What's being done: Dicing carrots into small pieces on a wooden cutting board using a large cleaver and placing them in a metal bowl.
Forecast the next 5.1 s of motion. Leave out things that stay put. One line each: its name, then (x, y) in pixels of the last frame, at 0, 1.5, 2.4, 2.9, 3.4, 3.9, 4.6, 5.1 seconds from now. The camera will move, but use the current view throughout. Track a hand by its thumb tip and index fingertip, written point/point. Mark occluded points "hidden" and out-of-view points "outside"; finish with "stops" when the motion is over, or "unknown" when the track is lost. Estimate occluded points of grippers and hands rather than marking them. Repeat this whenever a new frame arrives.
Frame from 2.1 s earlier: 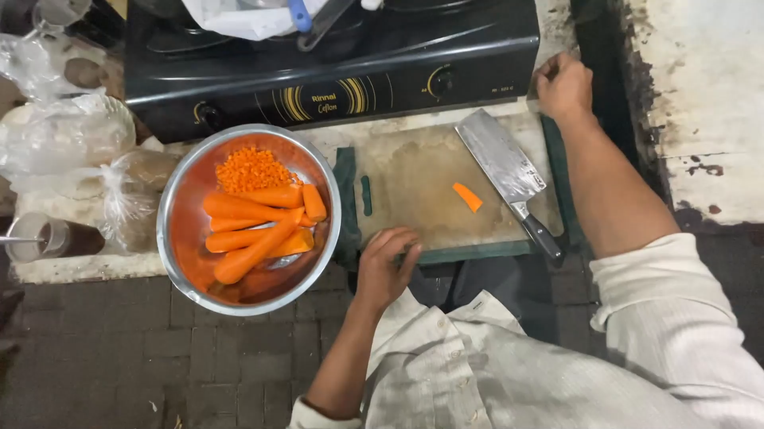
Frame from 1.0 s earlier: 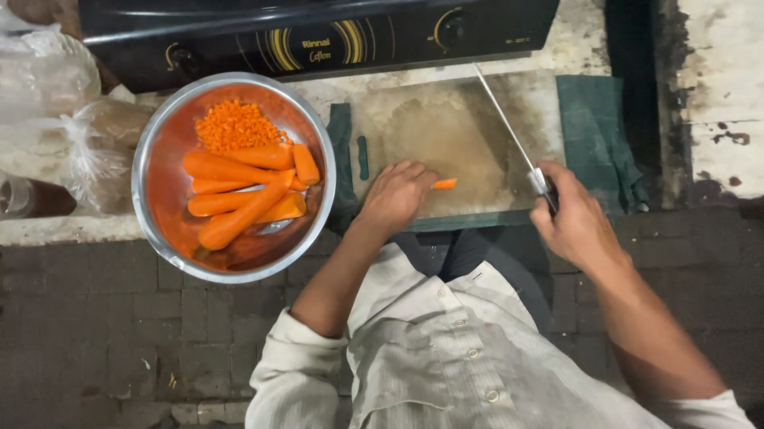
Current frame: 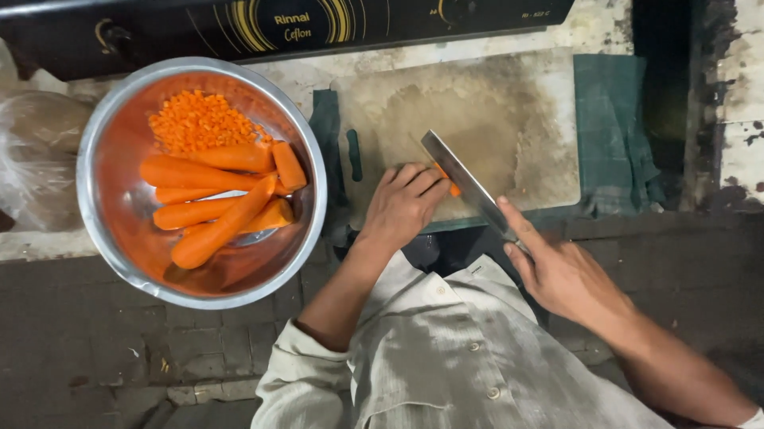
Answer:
large steel cleaver: (476, 195) (453, 168) (566, 207) (546, 222) (501, 225) (447, 181) (430, 163) (434, 180)
small thin carrot piece: (450, 185) hidden (464, 193) (464, 195) (460, 197) (451, 199) (437, 189) (439, 199)
left hand: (446, 190)/(447, 186) (446, 186)/(448, 186) (444, 186)/(453, 163) (459, 197)/(448, 186) (459, 199)/(451, 188) (450, 204)/(454, 198) (446, 201)/(450, 194) (441, 203)/(438, 196)
right hand: (513, 256)/(497, 201) (484, 223)/(466, 169) (563, 239)/(574, 183) (543, 263)/(540, 207) (522, 273)/(499, 215) (485, 211)/(456, 159) (474, 211)/(458, 157) (484, 226)/(459, 167)

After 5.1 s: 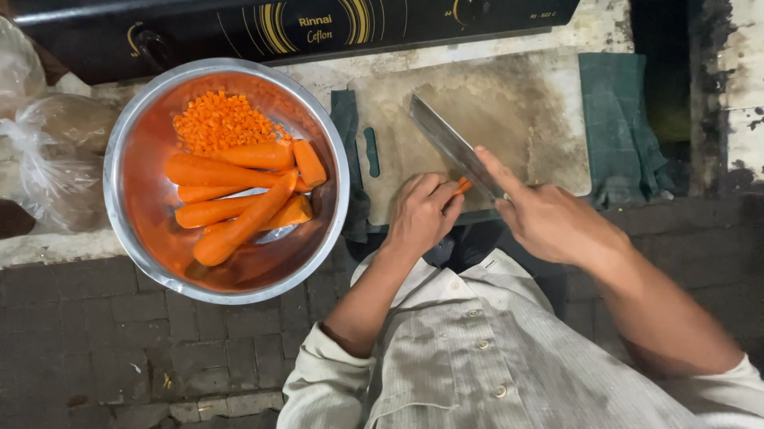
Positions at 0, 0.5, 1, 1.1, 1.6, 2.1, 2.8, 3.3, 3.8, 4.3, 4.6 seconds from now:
large steel cleaver: (466, 160) (453, 147) (459, 159) (456, 155) (456, 155) (442, 146) (443, 154) (446, 159) (437, 151) (443, 161) (437, 152)
small thin carrot piece: (462, 186) (460, 186) (460, 187) (459, 185) (454, 187) (453, 187) (448, 190) (448, 192) (446, 192) hidden hidden
left hand: (460, 193)/(457, 186) (458, 192)/(457, 186) (457, 188)/(457, 182) (457, 187)/(458, 182) (449, 193)/(445, 190) (450, 193)/(447, 189) (447, 194)/(443, 195) stops
right hand: (507, 210)/(480, 154) (490, 198)/(472, 145) (494, 213)/(476, 158) (490, 208)/(473, 155) (488, 208)/(471, 153) (472, 201)/(456, 148) (475, 210)/(463, 158) (481, 218)/(463, 159) (466, 207)/(456, 153) (471, 217)/(460, 161) (463, 211)/(455, 154)

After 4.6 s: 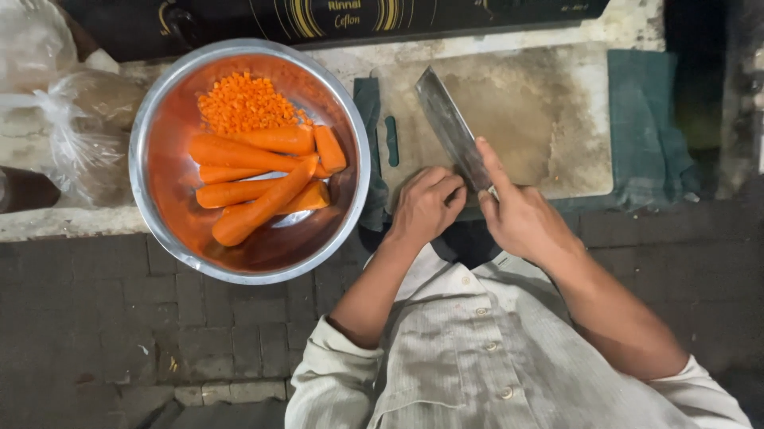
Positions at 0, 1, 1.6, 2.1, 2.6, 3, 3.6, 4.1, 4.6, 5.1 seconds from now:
large steel cleaver: (463, 141) (509, 195) (606, 192) (573, 217) (516, 201) (499, 198) (334, 187) (402, 166) (572, 149) (558, 155)
small thin carrot piece: hidden hidden (507, 176) (498, 174) (489, 170) (475, 164) (238, 112) hidden hidden hidden
short thick carrot chunk: (330, 148) (330, 148) (330, 148) (330, 148) (330, 148) (330, 148) (330, 148) (330, 148) (330, 151) (486, 164)
left hand: (466, 185)/(463, 185) (541, 224)/(548, 183) (481, 190)/(480, 160) (484, 184)/(498, 165) (487, 179)/(489, 152) (479, 176)/(472, 149) (260, 107)/(236, 93) (228, 125)/(219, 163) (339, 173)/(334, 133) (507, 180)/(485, 152)
right hand: (486, 200)/(480, 143) (554, 228)/(570, 230) (646, 248)/(650, 227) (602, 261)/(592, 238) (541, 245)/(534, 221) (527, 246)/(521, 220) (373, 212)/(364, 191) (456, 206)/(445, 179) (585, 208)/(579, 189) (579, 208)/(586, 201)

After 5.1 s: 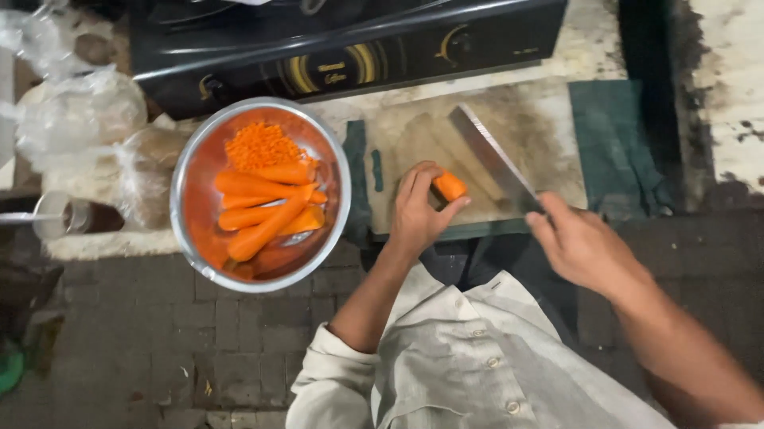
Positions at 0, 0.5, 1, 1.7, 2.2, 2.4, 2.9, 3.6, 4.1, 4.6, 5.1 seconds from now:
large steel cleaver: (509, 174) (484, 184) (477, 178) (468, 178) (447, 167) (442, 155) (472, 180) (468, 181) (437, 165) (463, 174) (471, 189)
left hand: (466, 198)/(442, 174) (457, 195)/(455, 183) (459, 187)/(459, 176) (454, 178)/(453, 170) (455, 184)/(455, 168) (460, 187)/(457, 172) (456, 190)/(454, 178) (457, 183)/(454, 172) (457, 182)/(454, 171) (456, 190)/(453, 182) (454, 189)/(451, 185)
right hand: (531, 221)/(541, 215) (515, 222)/(523, 224) (509, 221)/(521, 225) (494, 211)/(508, 213) (467, 194)/(478, 197) (467, 176)/(473, 181) (510, 209)/(510, 212) (496, 216)/(500, 204) (461, 192)/(475, 197) (498, 209)/(506, 214) (503, 229)/(513, 227)

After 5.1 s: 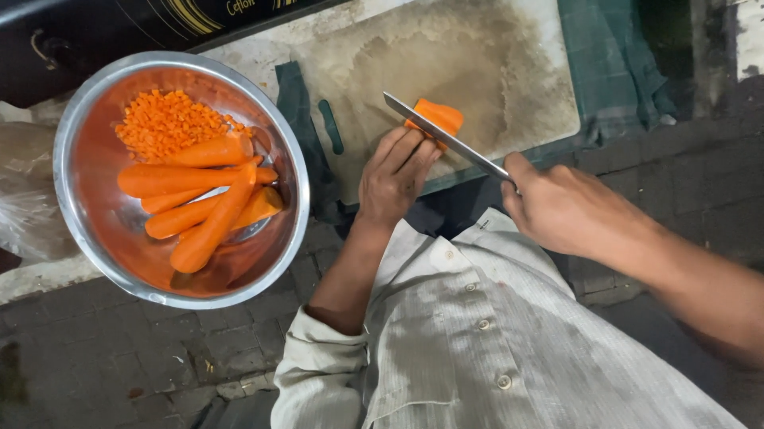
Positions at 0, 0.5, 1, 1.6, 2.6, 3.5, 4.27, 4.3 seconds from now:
large steel cleaver: (461, 147) (439, 125) (413, 108) (447, 143) (452, 143) (445, 94) (520, 38) (520, 38)
short thick carrot chunk: (427, 136) (421, 121) (420, 128) (421, 140) (411, 118) (418, 132) (430, 133) (429, 133)
left hand: (438, 148)/(434, 145) (439, 139)/(437, 129) (437, 143)/(434, 137) (437, 151)/(433, 146) (425, 133)/(424, 129) (435, 153)/(432, 142) (427, 143)/(433, 107) (426, 143)/(430, 108)
right hand: (507, 193)/(517, 186) (479, 166)/(493, 168) (450, 139)/(456, 131) (499, 179)/(499, 175) (494, 183)/(506, 179) (481, 132)/(474, 134) (531, 101)/(535, 101) (529, 101)/(534, 103)

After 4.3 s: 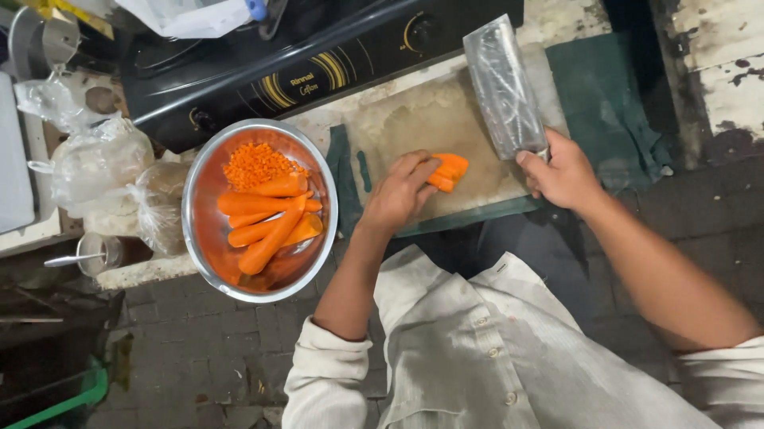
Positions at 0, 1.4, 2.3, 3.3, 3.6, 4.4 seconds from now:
large steel cleaver: (509, 107) (470, 195) (461, 187) (458, 187) (456, 180) (448, 180)
short thick carrot chunk: (439, 180) (403, 188) (440, 181) stops
stack of carrot slices: (451, 164) (458, 159) (476, 141) stops
left hand: (437, 188)/(439, 161) (412, 197)/(390, 184) (445, 199)/(420, 171) (425, 193)/(432, 185) (431, 193)/(433, 186) (420, 195)/(434, 182)
right hand: (522, 156)/(526, 157) (496, 214)/(506, 230) (489, 226)/(496, 222) (499, 223)/(508, 216) (491, 211)/(507, 213) (483, 205)/(504, 209)

